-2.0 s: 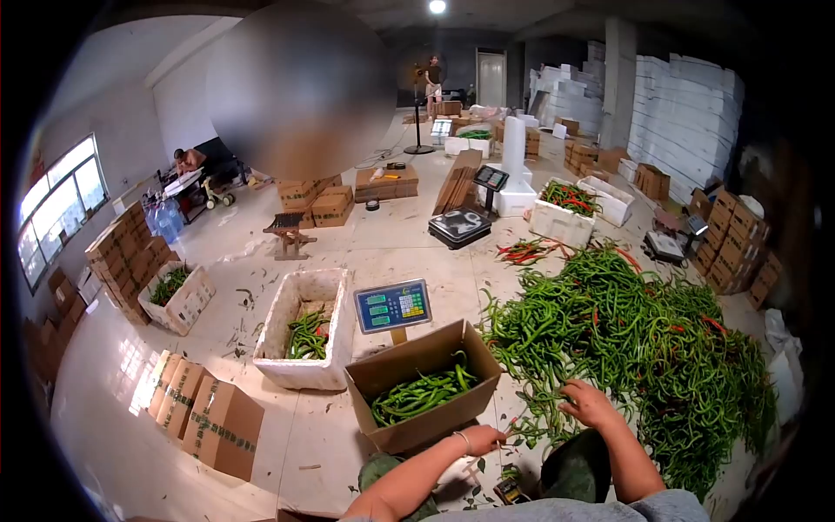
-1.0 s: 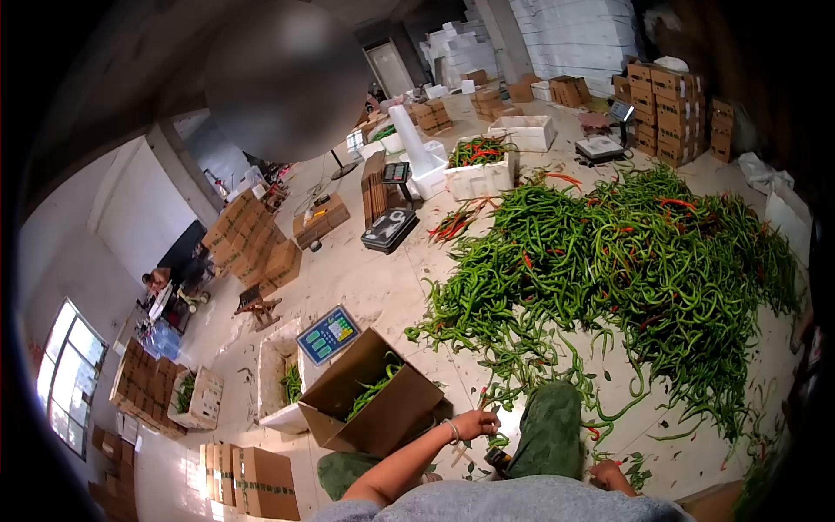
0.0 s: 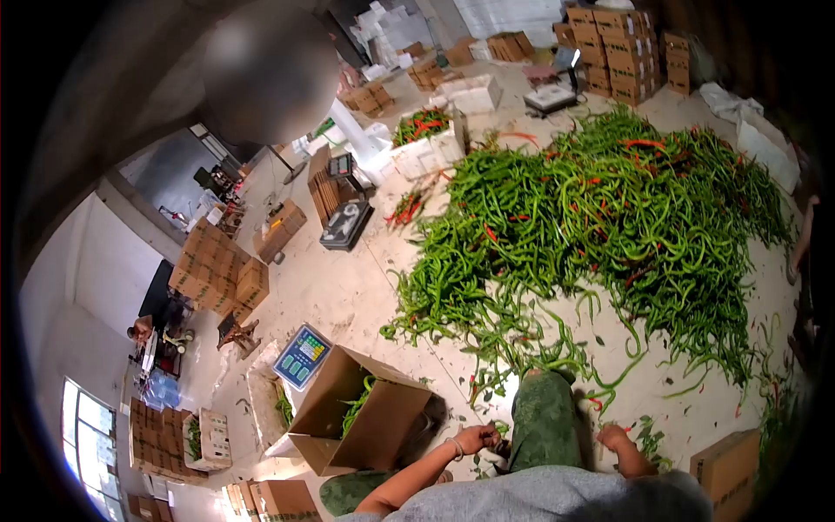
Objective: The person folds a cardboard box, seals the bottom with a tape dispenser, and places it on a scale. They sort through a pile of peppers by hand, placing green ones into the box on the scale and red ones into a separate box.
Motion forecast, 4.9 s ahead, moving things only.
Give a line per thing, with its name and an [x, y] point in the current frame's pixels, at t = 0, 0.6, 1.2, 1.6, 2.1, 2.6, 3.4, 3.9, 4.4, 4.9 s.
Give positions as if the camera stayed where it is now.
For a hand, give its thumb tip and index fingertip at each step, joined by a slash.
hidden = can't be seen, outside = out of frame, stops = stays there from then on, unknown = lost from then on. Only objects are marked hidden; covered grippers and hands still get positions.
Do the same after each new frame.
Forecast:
bunch of green peppers: hidden [626, 368] [589, 335] [533, 342] [545, 342] [530, 344] [529, 346] [526, 359] [513, 364] [522, 357]
clump of green peppers and leaves: hidden hidden hidden [659, 300] [659, 300] [663, 300] [650, 324] [614, 342] [594, 318] [594, 318]
long dark red pepper: hidden hidden hidden [639, 275] [639, 275] [639, 275] [627, 274] [618, 296] [618, 345] [618, 345]
left hand: [494, 441]/[494, 441] [488, 450]/[492, 444] [520, 360]/[522, 357] [527, 335]/[536, 341] [541, 336]/[547, 337] [526, 339]/[532, 336] [523, 341]/[529, 337] [519, 351]/[526, 347] [511, 360]/[516, 358] [522, 360]/[530, 363]
right hand: [595, 439]/[601, 440] [594, 430]/[599, 431] [575, 356]/[583, 352] [617, 331]/[629, 322] [547, 370]/[549, 364] [657, 295]/[684, 313] [657, 330]/[674, 328] [613, 368]/[626, 358] [575, 359]/[580, 356] [524, 376]/[530, 370]

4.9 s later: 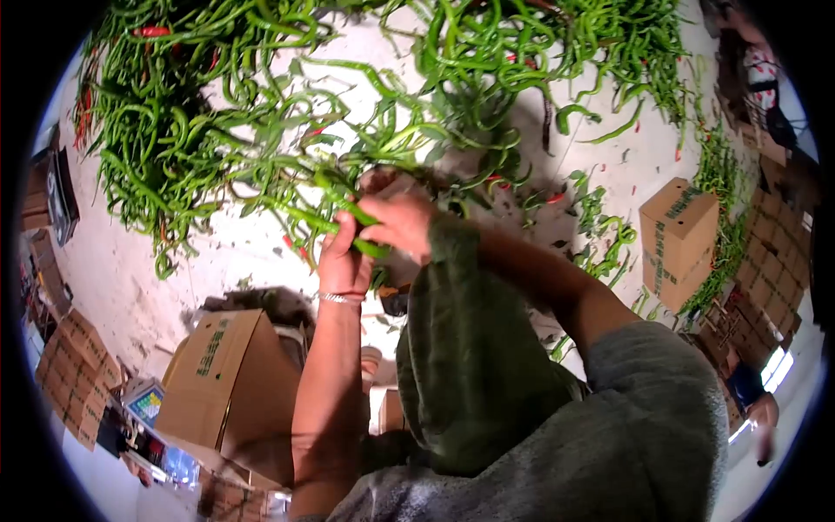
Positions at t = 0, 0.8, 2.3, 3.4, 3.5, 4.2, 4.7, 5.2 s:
bunch of green peppers: [339, 224] [363, 210] [371, 161] [370, 188] [368, 184] [360, 179] [211, 323] [168, 488]
long dark red pepper: [545, 115] [545, 115] [545, 115] [545, 115] [545, 115] [547, 93] [545, 145] [596, 208]
left hand: [341, 215]/[358, 198] [324, 193]/[337, 157] [416, 160]/[423, 142] [391, 174]/[391, 157] [402, 173]/[398, 156] [390, 173]/[383, 152] [214, 420]/[184, 389] outside
right hand: [368, 238]/[370, 214] [524, 78]/[524, 57] [452, 205]/[450, 185] [553, 115]/[573, 105] [554, 119]/[570, 110] [528, 103]/[547, 91] [541, 181]/[546, 180] [597, 264]/[606, 246]

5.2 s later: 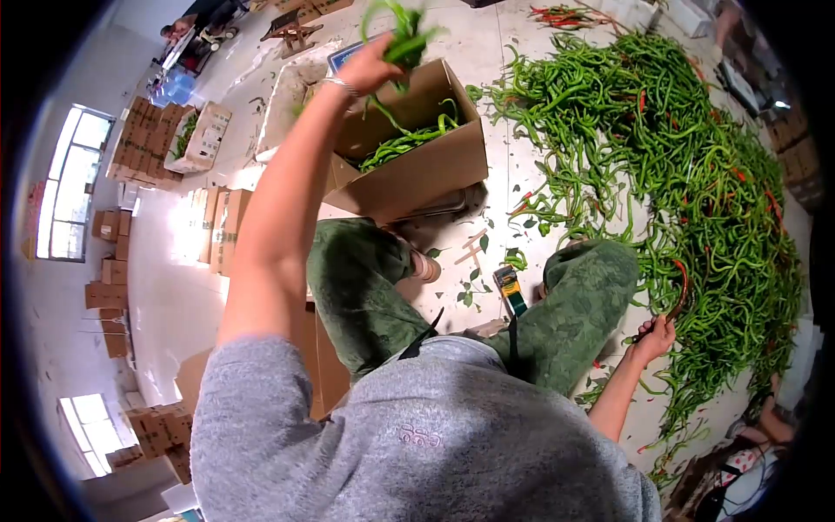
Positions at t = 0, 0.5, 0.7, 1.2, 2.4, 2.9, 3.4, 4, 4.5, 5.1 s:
bunch of green peppers: [404, 39] [393, 138] [393, 138] [393, 138] hidden hidden hidden hidden hidden hidden
long dark red pepper: [684, 287] [487, 251] [368, 318] [262, 341] hidden hidden hidden hidden hidden hidden
bunch of brownish red and olive peppers: hidden hidden hidden hidden hidden [700, 292] [685, 271] [648, 215] [657, 227] [659, 217]
left hand: [405, 75]/[405, 51] [394, 265]/[385, 211] [362, 333]/[362, 301] [264, 354]/[265, 351] [416, 191]/[424, 171] [576, 248]/[575, 247] [639, 230]/[638, 231] [642, 211]/[646, 213] [649, 224]/[654, 230] [651, 227]/[654, 225]
right hand: [663, 315]/[666, 319] [528, 278]/[532, 254] [389, 315]/[369, 294] [560, 252]/[561, 223] [642, 381]/[642, 377] [688, 310]/[696, 310] [680, 285]/[681, 289] [683, 255]/[688, 254] [663, 253]/[669, 249] [707, 264]/[709, 264]

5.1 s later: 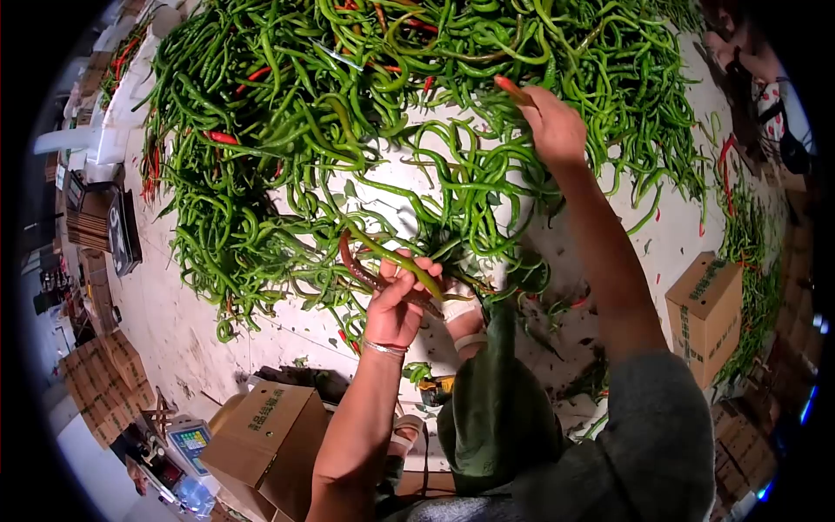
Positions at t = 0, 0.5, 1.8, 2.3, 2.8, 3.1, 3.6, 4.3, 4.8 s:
bunch of brownish red and olive peppers: [389, 268] [391, 274] outside outside outside outside outside hidden hidden
red and orange-tipped peppers: [514, 90] [472, 52] outside outside outside outside outside outside hidden
left hand: [408, 277]/[407, 254] [406, 281]/[404, 257] outside outside outside outside outside outside outside
right hand: [525, 106]/[528, 99] [498, 60]/[491, 50] outside outside outside outside outside outside [645, 326]/[642, 319]

